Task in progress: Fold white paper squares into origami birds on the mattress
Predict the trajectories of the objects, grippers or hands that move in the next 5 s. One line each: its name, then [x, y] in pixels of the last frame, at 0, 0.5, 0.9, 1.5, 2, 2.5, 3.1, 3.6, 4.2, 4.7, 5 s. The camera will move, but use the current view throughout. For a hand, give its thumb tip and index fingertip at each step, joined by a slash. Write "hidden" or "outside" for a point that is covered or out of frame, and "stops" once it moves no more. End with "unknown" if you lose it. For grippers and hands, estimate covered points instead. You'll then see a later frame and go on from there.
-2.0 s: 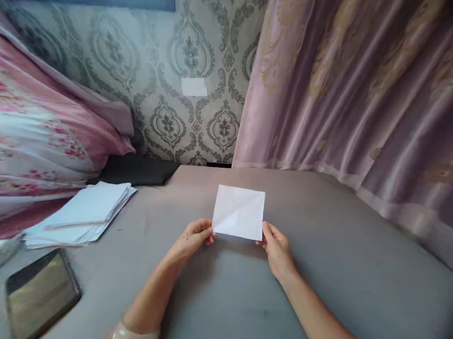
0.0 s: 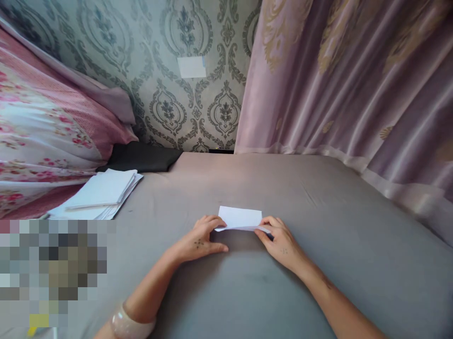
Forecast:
left hand: [228, 249]/[228, 229] [224, 215]/[218, 224] [224, 217]/[218, 226] [222, 215]/[219, 225] [225, 219]/[219, 227] [224, 225]/[218, 236] [223, 223]/[219, 235] [221, 229]/[221, 237] [222, 223]/[219, 233] [223, 226]/[229, 230] [225, 226]/[229, 231]
right hand: [257, 231]/[252, 232] [260, 219]/[263, 230] [259, 219]/[265, 231] [260, 218]/[266, 230] [260, 221]/[264, 230] [263, 225]/[268, 234] [260, 225]/[266, 235] [259, 225]/[266, 234] [259, 225]/[266, 234] [265, 229]/[252, 232] [277, 236]/[255, 234]

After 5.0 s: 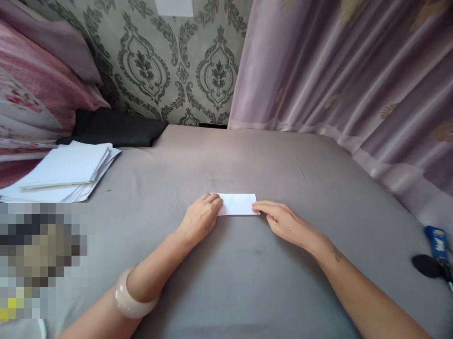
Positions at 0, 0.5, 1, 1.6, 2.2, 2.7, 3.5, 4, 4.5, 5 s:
white paper square: [236, 204] [233, 205] [235, 206] [230, 205] [233, 205] [223, 192] [242, 217] [235, 209] [235, 206] [235, 205]
left hand: [219, 206]/[223, 210] [220, 221]/[227, 212] [217, 228]/[223, 216] [207, 224]/[211, 217] [209, 205]/[210, 208] [211, 203]/[213, 202] [213, 215]/[228, 215] [221, 220]/[224, 220] [220, 205]/[212, 214] [218, 202]/[212, 213]
right hand: [272, 214]/[250, 212] [256, 228]/[242, 215] [236, 236]/[230, 214] [247, 233]/[246, 222] [260, 221]/[252, 214] [250, 201]/[251, 178] [263, 221]/[250, 224] [255, 222]/[250, 220] [254, 209]/[259, 221] [255, 205]/[260, 217]

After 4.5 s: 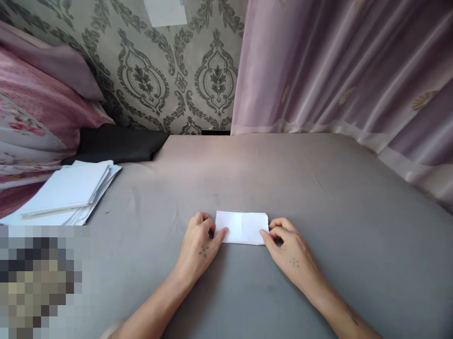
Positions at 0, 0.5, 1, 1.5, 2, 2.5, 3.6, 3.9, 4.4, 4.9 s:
white paper square: [241, 228] [241, 226] [242, 226] [242, 225] [241, 226] [241, 227] [240, 229] [244, 232] [247, 233] [218, 220]
left hand: [223, 227]/[215, 237] [221, 224]/[215, 238] [221, 228]/[217, 237] [218, 223]/[214, 235] [219, 224]/[214, 235] [228, 231]/[229, 229] [210, 235]/[213, 221] [217, 230]/[216, 223] [228, 243]/[228, 226] [227, 243]/[228, 243]
right hand: [264, 231]/[270, 246] [264, 226]/[272, 240] [261, 228]/[272, 241] [261, 228]/[272, 241] [263, 228]/[273, 240] [263, 246]/[248, 236] [266, 268]/[261, 248] [279, 258]/[273, 255] [261, 243]/[261, 220] [273, 245]/[268, 226]

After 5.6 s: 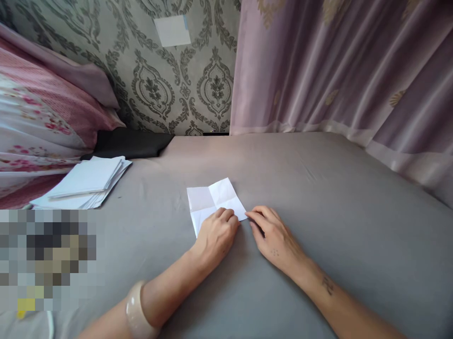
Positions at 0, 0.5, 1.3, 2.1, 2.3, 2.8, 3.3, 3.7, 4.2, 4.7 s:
white paper square: [216, 205] [215, 204] [216, 202] [217, 202] [217, 202] [216, 199] [224, 198] [222, 199] stops
left hand: [238, 223]/[235, 226] [235, 217]/[233, 225] [230, 220]/[233, 223] [232, 221]/[233, 226] [232, 219]/[230, 226] [230, 212]/[226, 221] [231, 209]/[229, 209] [231, 212]/[229, 209] [224, 212]/[221, 213] [225, 214]/[224, 213]
right hand: [255, 223]/[244, 215] [250, 219]/[245, 218] [250, 213]/[247, 217] [261, 221]/[244, 220] [261, 222]/[245, 221] [260, 220]/[246, 222] [259, 220]/[249, 224] [251, 226]/[248, 229] [241, 229]/[238, 220] [238, 231]/[234, 216]

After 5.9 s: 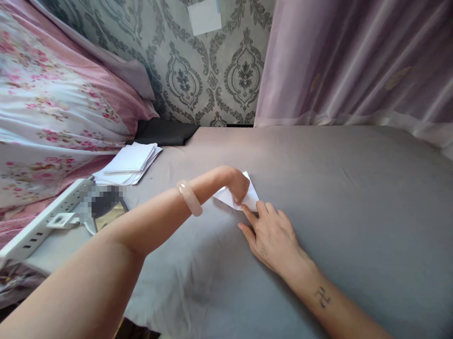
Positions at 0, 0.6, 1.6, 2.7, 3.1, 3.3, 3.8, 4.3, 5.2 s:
white paper square: [237, 192] [272, 188] [260, 198] [254, 193] [253, 193] [253, 193] [260, 196] stops
left hand: [238, 205]/[238, 205] [260, 195]/[263, 196] [223, 209]/[232, 203] [232, 209]/[232, 215] [230, 208]/[234, 213] [231, 208]/[236, 214] [229, 212]/[240, 217] [236, 210]/[236, 216] [233, 213]/[234, 216]
right hand: [244, 224]/[245, 206] [283, 209]/[294, 184] [266, 223]/[258, 225] [254, 205]/[263, 213] [252, 206]/[260, 213] [252, 205]/[260, 213] [256, 221]/[257, 229] [255, 206]/[261, 218] [252, 207]/[256, 211]

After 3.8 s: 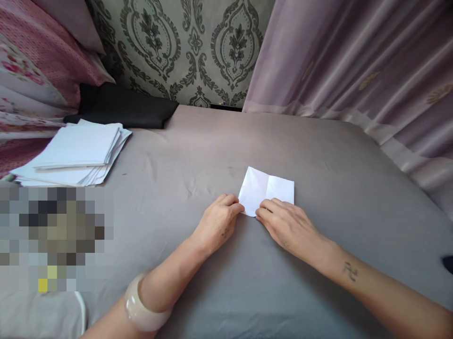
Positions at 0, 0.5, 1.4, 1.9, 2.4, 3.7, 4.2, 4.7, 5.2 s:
left hand: [235, 210]/[246, 214] [242, 207]/[241, 214] [239, 211]/[241, 214] [240, 210]/[237, 214] [244, 212]/[252, 217] [251, 219]/[264, 213] [251, 218]/[265, 215] [250, 218]/[266, 214] [241, 212]/[260, 209]
right hand: [264, 217]/[263, 224] [261, 203]/[267, 213] [258, 203]/[260, 206] [259, 204]/[261, 208] [259, 198]/[262, 202] [282, 195]/[277, 200] [273, 188]/[269, 194] [289, 203]/[288, 206] [265, 212]/[267, 207]

